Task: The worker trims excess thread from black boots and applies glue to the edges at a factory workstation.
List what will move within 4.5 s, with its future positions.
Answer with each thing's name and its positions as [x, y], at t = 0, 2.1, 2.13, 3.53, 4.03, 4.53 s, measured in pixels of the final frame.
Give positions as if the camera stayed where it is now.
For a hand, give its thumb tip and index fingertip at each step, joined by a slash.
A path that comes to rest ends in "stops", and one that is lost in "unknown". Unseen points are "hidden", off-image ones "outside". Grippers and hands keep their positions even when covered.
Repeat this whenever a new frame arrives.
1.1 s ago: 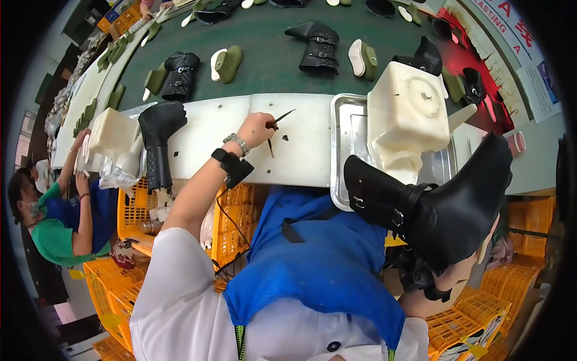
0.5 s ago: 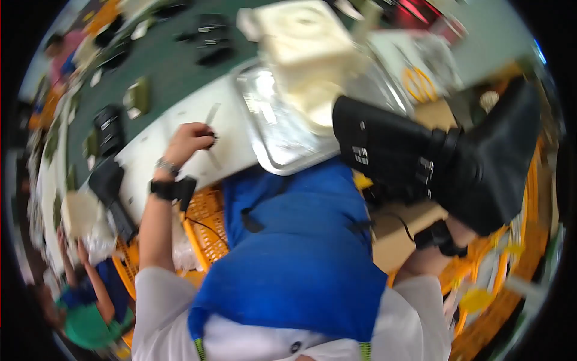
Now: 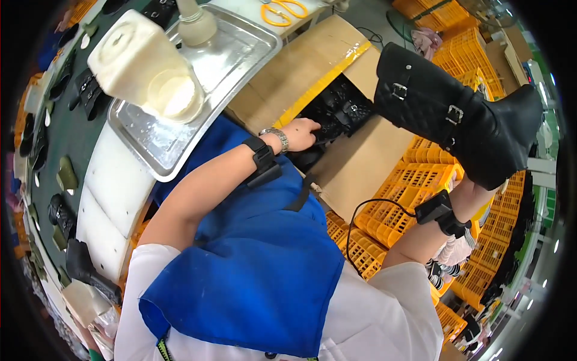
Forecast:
black buckled boot upper: [460, 117] [130, 181] [130, 183] [124, 197] [147, 189] [158, 176]
wooden-handled glue brush: hidden [116, 85] [113, 95] [205, 56] [198, 70] [141, 89]
left hand: [314, 132]/[321, 127] [115, 234]/[133, 179] [116, 238]/[133, 181] [116, 187]/[134, 183] [137, 185]/[155, 183] [147, 157]/[168, 157]
right hand: [480, 157]/[492, 149] [122, 125]/[102, 99] [120, 132]/[100, 106] [194, 58]/[197, 53] [187, 73]/[198, 72] [133, 93]/[133, 93]

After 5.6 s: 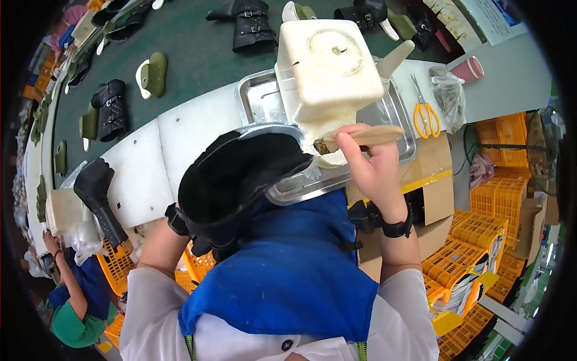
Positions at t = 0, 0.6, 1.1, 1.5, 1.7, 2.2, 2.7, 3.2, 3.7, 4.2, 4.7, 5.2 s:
black buckled boot upper: [239, 185] [238, 183] [266, 174] [270, 193] [261, 176] [223, 164] [256, 161] [275, 178] [248, 159] [220, 172] [224, 154] [222, 150]
wooden-handled glue brush: [353, 139] [351, 127] [344, 131] [339, 109] [370, 112] [358, 140] [395, 130] [335, 105] [342, 125] [323, 136] [326, 152] [324, 144]
left hand: [243, 177]/[260, 176] [224, 164]/[239, 155] [244, 153]/[246, 137] [240, 159]/[260, 154] [234, 156]/[250, 155] [223, 186]/[227, 153] [261, 199]/[245, 157] [275, 218]/[266, 168] [252, 198]/[238, 158] [221, 175]/[211, 141] [218, 143]/[207, 135] [213, 139]/[197, 130]
right hand: [341, 136]/[338, 135] [337, 125]/[331, 121] [332, 127]/[327, 129] [325, 109]/[323, 107] [361, 108]/[354, 103] [355, 137]/[354, 138] [393, 122]/[381, 127] [314, 110]/[314, 107] [323, 128]/[323, 126] [304, 141]/[305, 137] [315, 147]/[308, 151] [328, 135]/[311, 140]

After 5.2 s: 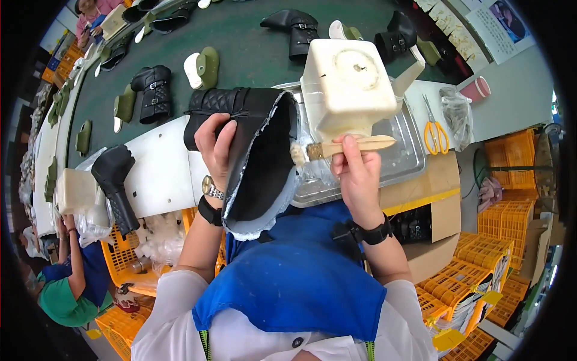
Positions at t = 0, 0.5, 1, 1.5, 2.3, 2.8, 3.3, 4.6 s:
black buckled boot upper: [252, 144] [247, 142] [249, 157] [212, 128] [212, 147] [189, 124] [93, 115] [90, 137]
wooden-handled glue brush: [344, 147] [334, 168] [344, 134] [396, 138] [355, 143] stops
left hand: [244, 135]/[233, 122] [238, 131]/[230, 117] [262, 155]/[249, 127] [217, 139]/[197, 114] [216, 139]/[226, 122] [198, 180]/[197, 152] [99, 131]/[97, 121] [359, 258]/[373, 251]
right hand: [348, 139]/[332, 143] [333, 161]/[322, 161] [330, 127]/[331, 121] [392, 134]/[391, 132] [321, 175]/[313, 155] [251, 168]/[250, 139] [338, 164]/[336, 138] [411, 246]/[413, 236]

